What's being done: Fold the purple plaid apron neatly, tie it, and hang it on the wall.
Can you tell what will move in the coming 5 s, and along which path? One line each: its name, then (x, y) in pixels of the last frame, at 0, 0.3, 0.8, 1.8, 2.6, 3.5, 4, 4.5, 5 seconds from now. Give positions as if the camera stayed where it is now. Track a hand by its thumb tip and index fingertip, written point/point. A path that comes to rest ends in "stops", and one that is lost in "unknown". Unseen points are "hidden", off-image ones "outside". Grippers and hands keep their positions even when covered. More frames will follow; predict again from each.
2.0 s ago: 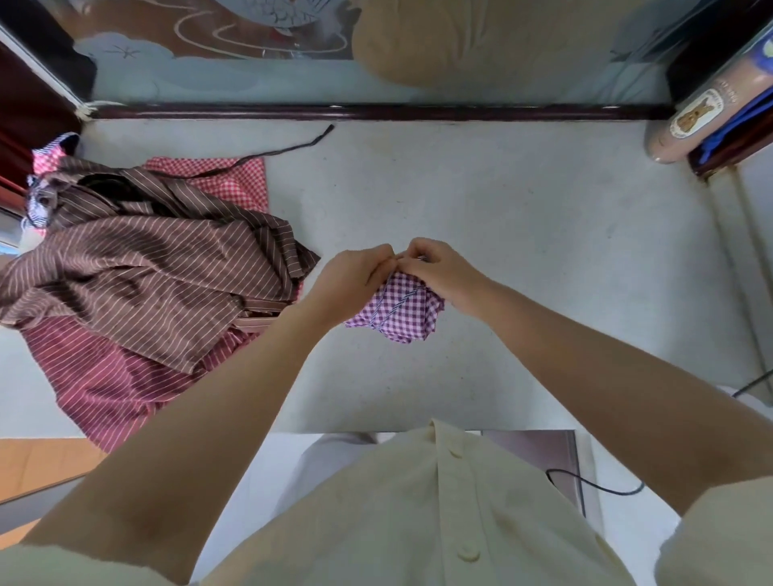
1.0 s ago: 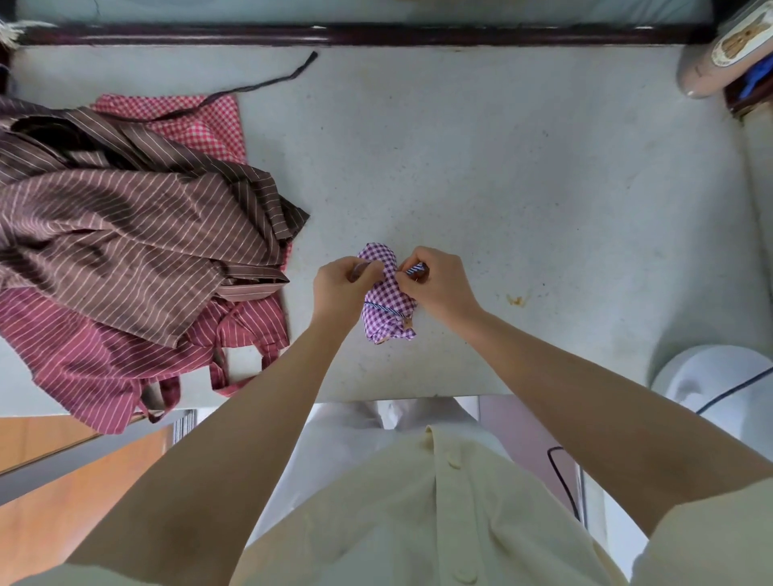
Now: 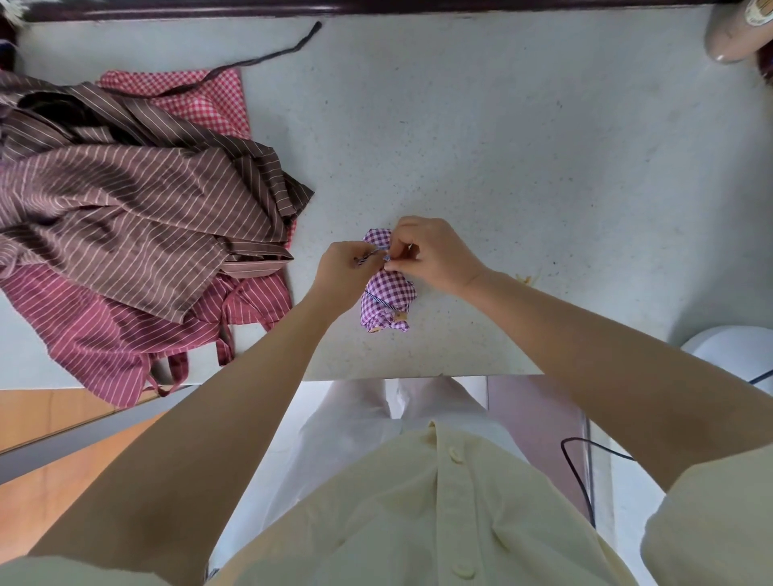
left hand: (380, 253)/(383, 263) (375, 268)/(381, 259) (369, 258)/(374, 254) (365, 260)/(362, 272) (384, 262)/(363, 232) (373, 269)/(375, 270) stops
right hand: (389, 264)/(397, 258) (381, 259)/(392, 251) (384, 255)/(387, 254) (393, 256)/(390, 246) (384, 254)/(379, 221) (383, 255)/(388, 264) (383, 262)/(394, 279) (384, 266)/(386, 277) (388, 255)/(390, 251)

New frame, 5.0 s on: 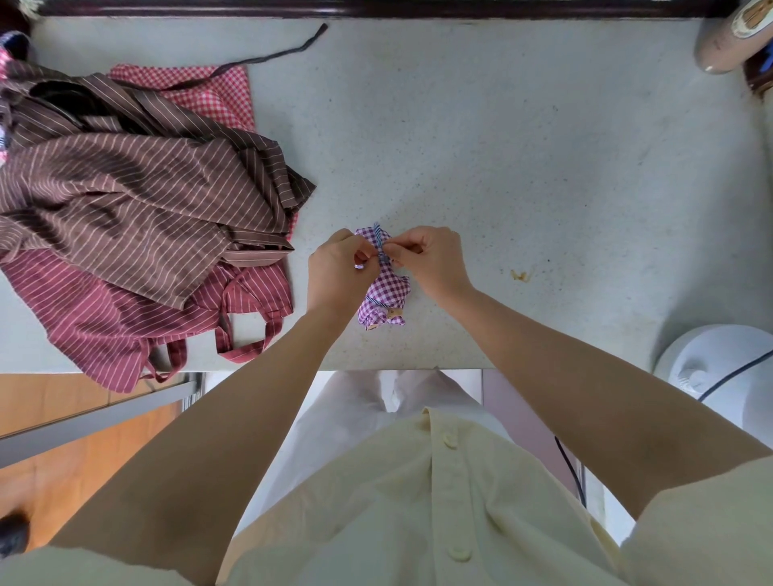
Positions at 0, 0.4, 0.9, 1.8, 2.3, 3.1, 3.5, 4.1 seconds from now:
purple plaid apron: (384, 280) (382, 281) (385, 280) (377, 282) (421, 227) (547, 153) (580, 151) (623, 58)
left hand: (368, 260)/(371, 260) (366, 264)/(369, 263) (375, 261)/(371, 257) (358, 265)/(349, 266) (415, 257)/(411, 197) (573, 119)/(555, 124) (583, 88)/(594, 138) (640, 25)/(613, 46)
right hand: (387, 246)/(388, 243) (383, 254)/(383, 257) (382, 252)/(383, 267) (392, 269)/(394, 280) (444, 188)/(422, 218) (502, 189)/(538, 162) (548, 183)/(599, 143) (655, 59)/(623, 77)

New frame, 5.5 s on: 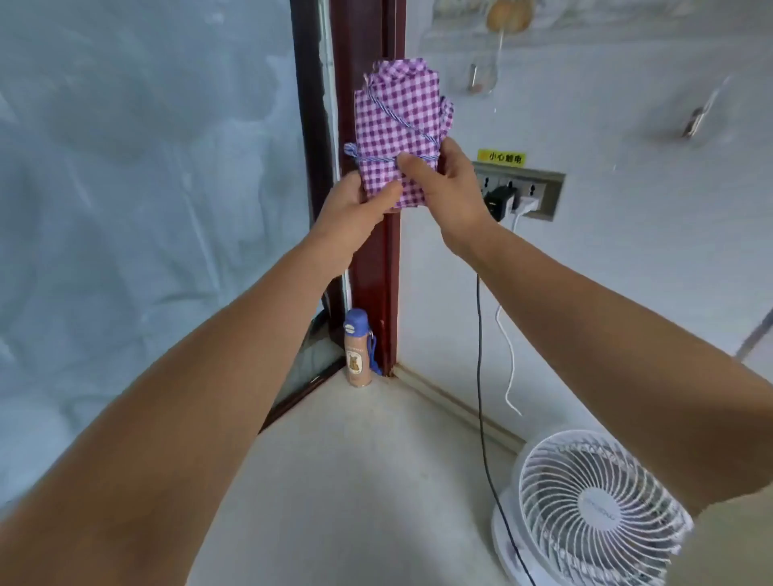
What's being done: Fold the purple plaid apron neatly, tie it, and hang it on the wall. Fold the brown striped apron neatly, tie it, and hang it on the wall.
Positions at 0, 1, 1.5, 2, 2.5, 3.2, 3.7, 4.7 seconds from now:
purple plaid apron: (400, 131) (491, 38) (478, 44) (470, 77) (471, 79) hidden hidden hidden
left hand: (401, 183)/(396, 176) (471, 76)/(460, 76) (458, 64)/(442, 62) (456, 92)/(448, 91) (456, 114)/(442, 107) (157, 579)/(179, 566) outside outside
right hand: (399, 166)/(405, 151) (487, 53)/(498, 41) (474, 53)/(502, 42) (464, 91)/(478, 92) (479, 121)/(484, 109) (192, 528)/(189, 534) outside outside

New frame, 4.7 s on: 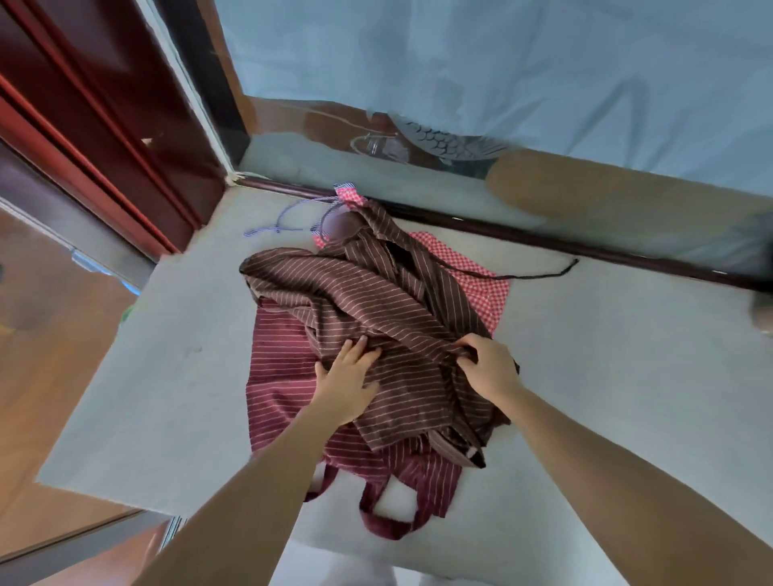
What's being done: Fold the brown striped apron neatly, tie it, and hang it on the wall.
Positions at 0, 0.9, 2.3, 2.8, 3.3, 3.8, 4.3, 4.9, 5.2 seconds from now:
brown striped apron: (380, 344) (433, 395) outside outside outside outside outside outside outside
brown striped apron: (399, 256) (377, 245) stops
red striped apron: (296, 393) (311, 404) stops
left hand: (378, 380)/(380, 346) (377, 371)/(375, 372) outside outside outside outside outside outside outside
right hand: (459, 355)/(456, 345) (494, 329)/(489, 329) outside outside outside outside outside outside outside

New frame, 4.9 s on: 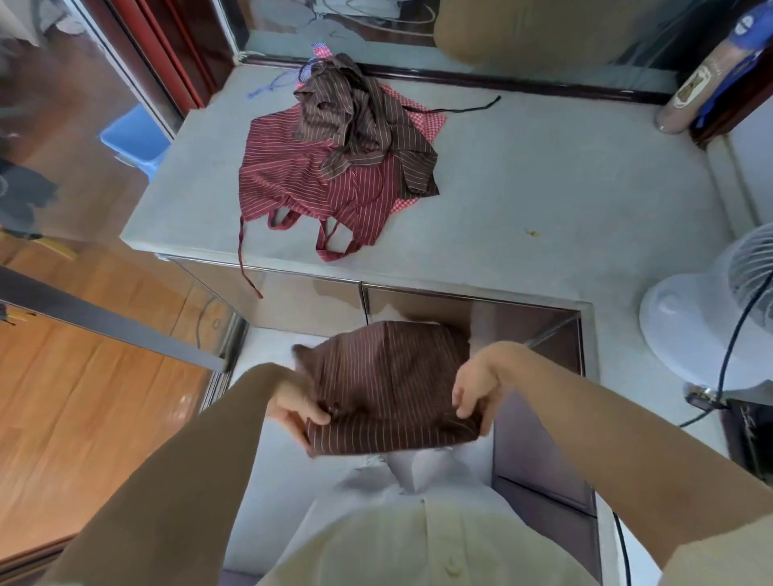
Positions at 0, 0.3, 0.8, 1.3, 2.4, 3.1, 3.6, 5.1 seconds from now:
brown striped apron: (389, 387) (388, 355) (388, 323) (387, 385) (380, 398) (384, 342) (388, 350) (414, 209)
left hand: (319, 426)/(313, 416) (297, 259)/(298, 266) (301, 290)/(281, 273) (312, 418)/(311, 412) (346, 335)/(347, 310) (349, 313)/(354, 303) (371, 292)/(383, 249) (332, 124)/(337, 127)
right hand: (458, 404)/(456, 404) (457, 242)/(455, 245) (451, 279)/(455, 276) (462, 397)/(454, 392) (382, 354)/(372, 351) (399, 290)/(403, 285) (388, 289)/(393, 294) (474, 227)/(475, 229)

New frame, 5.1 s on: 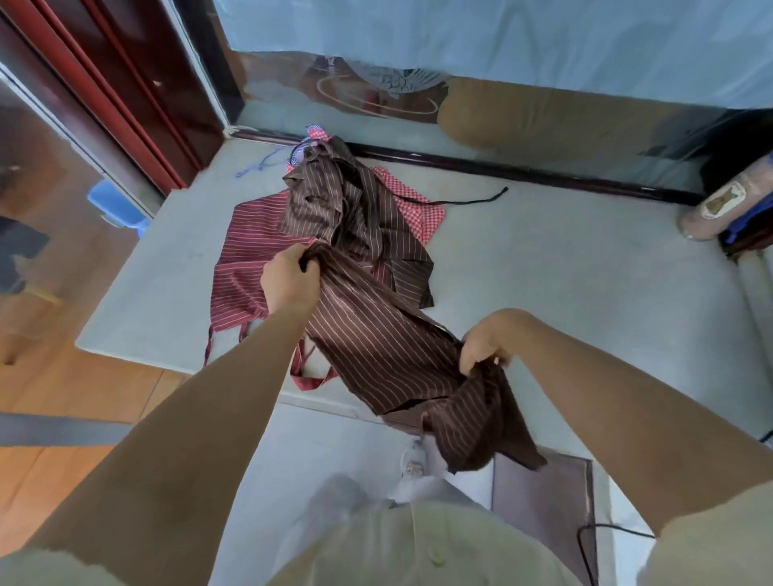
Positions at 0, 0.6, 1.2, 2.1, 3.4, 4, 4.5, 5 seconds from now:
brown striped apron: (399, 356) (358, 254) (374, 247) (418, 283) (408, 294) (407, 287) (419, 270) (404, 276)
left hand: (307, 257)/(314, 257) (206, 201)/(206, 197) (346, 232)/(357, 204) (382, 241)/(375, 242) (388, 240)/(381, 246) (378, 229)/(398, 222) (383, 194)/(384, 195) (304, 217)/(324, 214)
right hand: (468, 378)/(469, 379) (366, 215)/(369, 216) (420, 234)/(434, 210) (468, 240)/(467, 243) (440, 282)/(452, 289) (419, 267)/(411, 270) (499, 143)/(502, 130) (383, 213)/(385, 216)

